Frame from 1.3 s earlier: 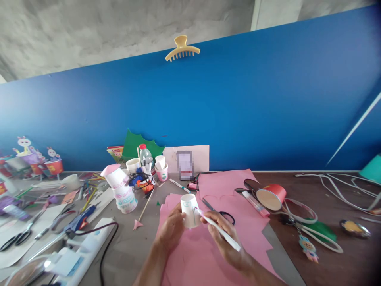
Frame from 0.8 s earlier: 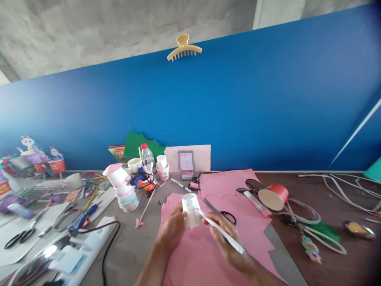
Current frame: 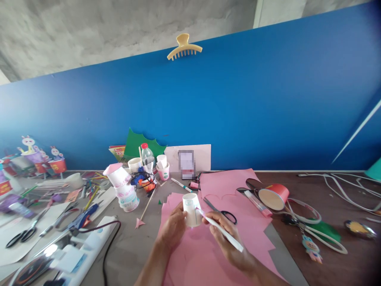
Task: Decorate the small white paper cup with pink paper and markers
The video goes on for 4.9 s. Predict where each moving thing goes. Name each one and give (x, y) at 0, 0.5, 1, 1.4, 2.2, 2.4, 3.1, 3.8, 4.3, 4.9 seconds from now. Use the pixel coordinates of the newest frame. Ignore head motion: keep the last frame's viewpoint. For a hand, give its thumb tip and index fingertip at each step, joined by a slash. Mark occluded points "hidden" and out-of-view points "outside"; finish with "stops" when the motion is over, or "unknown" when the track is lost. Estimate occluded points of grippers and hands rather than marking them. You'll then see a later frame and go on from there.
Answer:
white marker with pink tip: (222, 230) (222, 229) (223, 230) (221, 234) (223, 230) (222, 232) (225, 228) (225, 227) (223, 228) (221, 238)
left hand: (190, 211)/(196, 198) (189, 211)/(196, 199) (189, 210)/(197, 200) (189, 210)/(196, 199) (190, 211)/(198, 201) (190, 211)/(197, 199) (189, 209)/(196, 199) (188, 208)/(195, 201) (187, 207)/(195, 205) (185, 205)/(194, 209)

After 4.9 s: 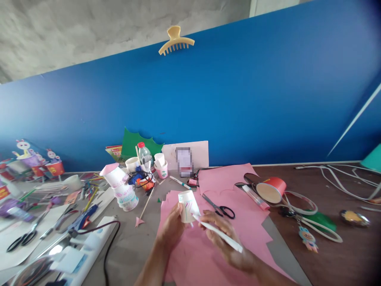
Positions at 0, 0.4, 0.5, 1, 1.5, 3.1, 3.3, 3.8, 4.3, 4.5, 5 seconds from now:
white marker with pink tip: (218, 234) (221, 224) (221, 224) (216, 239) (216, 235) (219, 234) (222, 224) (219, 232) (218, 243) (223, 227) (219, 237)
right hand: (209, 228)/(201, 222) (211, 220)/(204, 212) (210, 220)/(204, 212) (204, 234)/(196, 227) (207, 231)/(199, 222) (208, 229)/(201, 221) (211, 220)/(205, 214) (208, 226)/(202, 220) (206, 234)/(199, 228) (213, 219)/(207, 216) (207, 231)/(201, 226)

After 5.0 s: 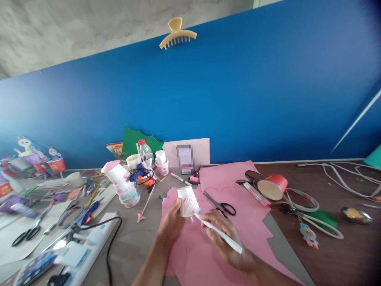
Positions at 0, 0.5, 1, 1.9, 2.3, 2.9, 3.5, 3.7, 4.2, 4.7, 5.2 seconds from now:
white marker with pink tip: (220, 233) (225, 224) (222, 226) (223, 228) (222, 232) (223, 231) (226, 223) (224, 221) (224, 223) (221, 224) (225, 224)
right hand: (208, 227)/(202, 223) (214, 218)/(208, 214) (211, 222)/(205, 217) (211, 221)/(206, 219) (210, 225)/(204, 224) (211, 224)/(205, 225) (214, 216)/(209, 214) (212, 214)/(207, 211) (213, 215)/(208, 213) (210, 218)/(204, 212) (214, 218)/(208, 215)

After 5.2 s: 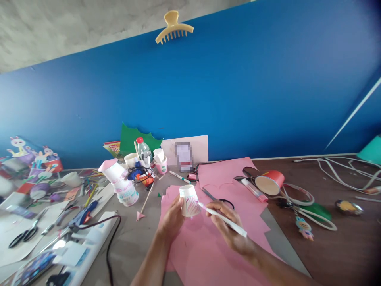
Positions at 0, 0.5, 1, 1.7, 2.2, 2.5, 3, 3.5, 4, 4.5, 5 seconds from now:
white marker with pink tip: (224, 219) (220, 221) (223, 220) (221, 222) (221, 221) (216, 224) (223, 223) (218, 227) (219, 223) (217, 224) (221, 224)
left hand: (184, 197)/(192, 197) (185, 198)/(194, 194) (182, 196)/(190, 196) (182, 197)/(190, 196) (184, 197)/(192, 193) (187, 198)/(193, 190) (184, 196)/(191, 195) (185, 198)/(189, 193) (185, 198)/(192, 191) stops
right hand: (212, 214)/(206, 211) (208, 216)/(202, 210) (212, 216)/(205, 213) (211, 218)/(203, 217) (211, 217)/(204, 213) (207, 220)/(200, 213) (212, 217)/(207, 217) (208, 222)/(201, 219) (210, 218)/(203, 214) (207, 219)/(199, 213) (211, 218)/(204, 215)

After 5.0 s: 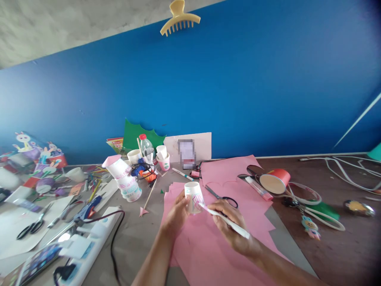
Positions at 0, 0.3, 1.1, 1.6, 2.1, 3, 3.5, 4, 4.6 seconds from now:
right hand: (215, 215)/(209, 211) (213, 215)/(206, 210) (214, 215)/(207, 211) (212, 215)/(205, 209) (214, 213)/(208, 208) (213, 215)/(206, 209) (215, 216)/(209, 213) (215, 218)/(210, 219) (215, 219)/(210, 221)

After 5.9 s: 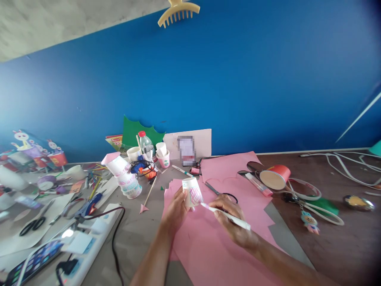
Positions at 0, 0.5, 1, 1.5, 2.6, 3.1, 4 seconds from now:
white marker with pink tip: (227, 216) (230, 209) (227, 211) (226, 210) (224, 214) stops
right hand: (216, 209)/(210, 211) (222, 201)/(215, 205) (217, 204)/(212, 205) (215, 204)/(210, 204) (213, 208)/(208, 208) stops

